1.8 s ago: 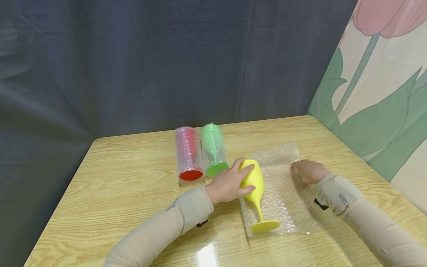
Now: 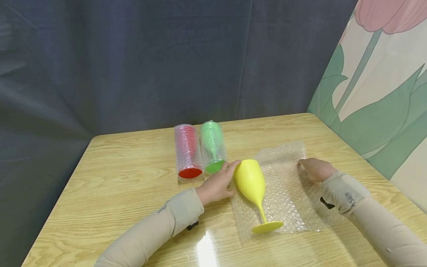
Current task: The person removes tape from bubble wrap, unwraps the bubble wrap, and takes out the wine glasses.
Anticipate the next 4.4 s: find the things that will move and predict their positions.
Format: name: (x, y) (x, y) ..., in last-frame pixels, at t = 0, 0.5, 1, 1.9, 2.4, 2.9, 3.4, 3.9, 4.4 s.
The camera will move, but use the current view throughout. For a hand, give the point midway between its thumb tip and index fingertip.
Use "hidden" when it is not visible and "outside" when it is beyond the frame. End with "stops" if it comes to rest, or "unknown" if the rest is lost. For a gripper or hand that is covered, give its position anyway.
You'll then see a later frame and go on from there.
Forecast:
yellow plastic wine glass: (253, 188) (251, 189) (251, 188) (251, 188) (251, 188) (252, 188) (251, 187) (250, 183) (250, 178)
left hand: (242, 177) (240, 177) (236, 181) stops
right hand: (308, 169) (308, 169) (310, 170) (305, 160) (270, 185) (272, 211) (262, 209) (262, 206) (261, 202)

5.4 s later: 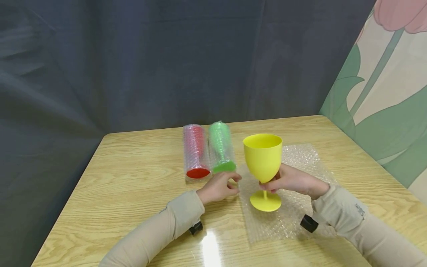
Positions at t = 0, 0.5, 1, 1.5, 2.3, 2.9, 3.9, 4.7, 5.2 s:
yellow plastic wine glass: (264, 167) (263, 164) (265, 159) (268, 154) (267, 151) (267, 150) (266, 148) (270, 144) (271, 140)
right hand: (267, 185) (266, 180) (263, 175) (264, 169) (261, 165) (262, 165) (262, 163) (264, 158) (265, 154)

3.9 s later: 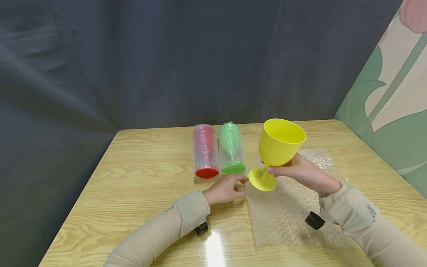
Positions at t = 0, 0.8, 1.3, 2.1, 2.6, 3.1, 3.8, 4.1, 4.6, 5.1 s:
yellow plastic wine glass: (278, 151) (281, 147) (283, 143) (282, 136) (279, 132) (278, 130) (274, 127) stops
right hand: (272, 165) (275, 161) (276, 157) (275, 148) (273, 143) (272, 141) (269, 138) (268, 136) stops

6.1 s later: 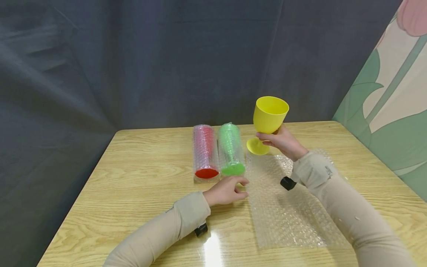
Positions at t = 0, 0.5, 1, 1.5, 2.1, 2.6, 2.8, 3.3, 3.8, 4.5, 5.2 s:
yellow plastic wine glass: (268, 123) (266, 121) (266, 122) (266, 121) (264, 122) (261, 124) (262, 124) (260, 124) stops
right hand: (263, 130) (263, 128) (263, 127) (263, 125) (261, 127) (259, 129) (259, 129) (259, 128) (259, 128) (260, 128) (259, 146)

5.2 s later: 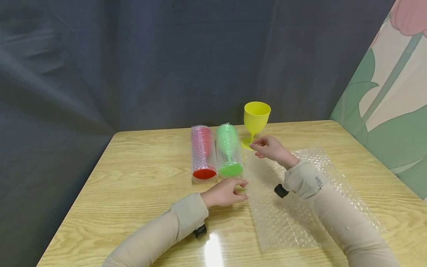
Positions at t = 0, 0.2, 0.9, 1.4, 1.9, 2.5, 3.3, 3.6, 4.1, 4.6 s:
clear bubble wrap sheet: (298, 201) (298, 201) (312, 184) (311, 178) stops
green wine glass in bubble wrap: (230, 150) (230, 150) (229, 150) (229, 150) (229, 145) (227, 152) (225, 162) (225, 163) (228, 165) (229, 165)
left hand: (253, 190) (253, 190) (253, 188) (230, 155) (227, 151) (219, 143) (220, 148) (221, 148) (225, 151) (226, 151)
right hand: (257, 146) (246, 148) (239, 156) (239, 155) (241, 152) (239, 158) (239, 162) (245, 147) (230, 148) (230, 149)

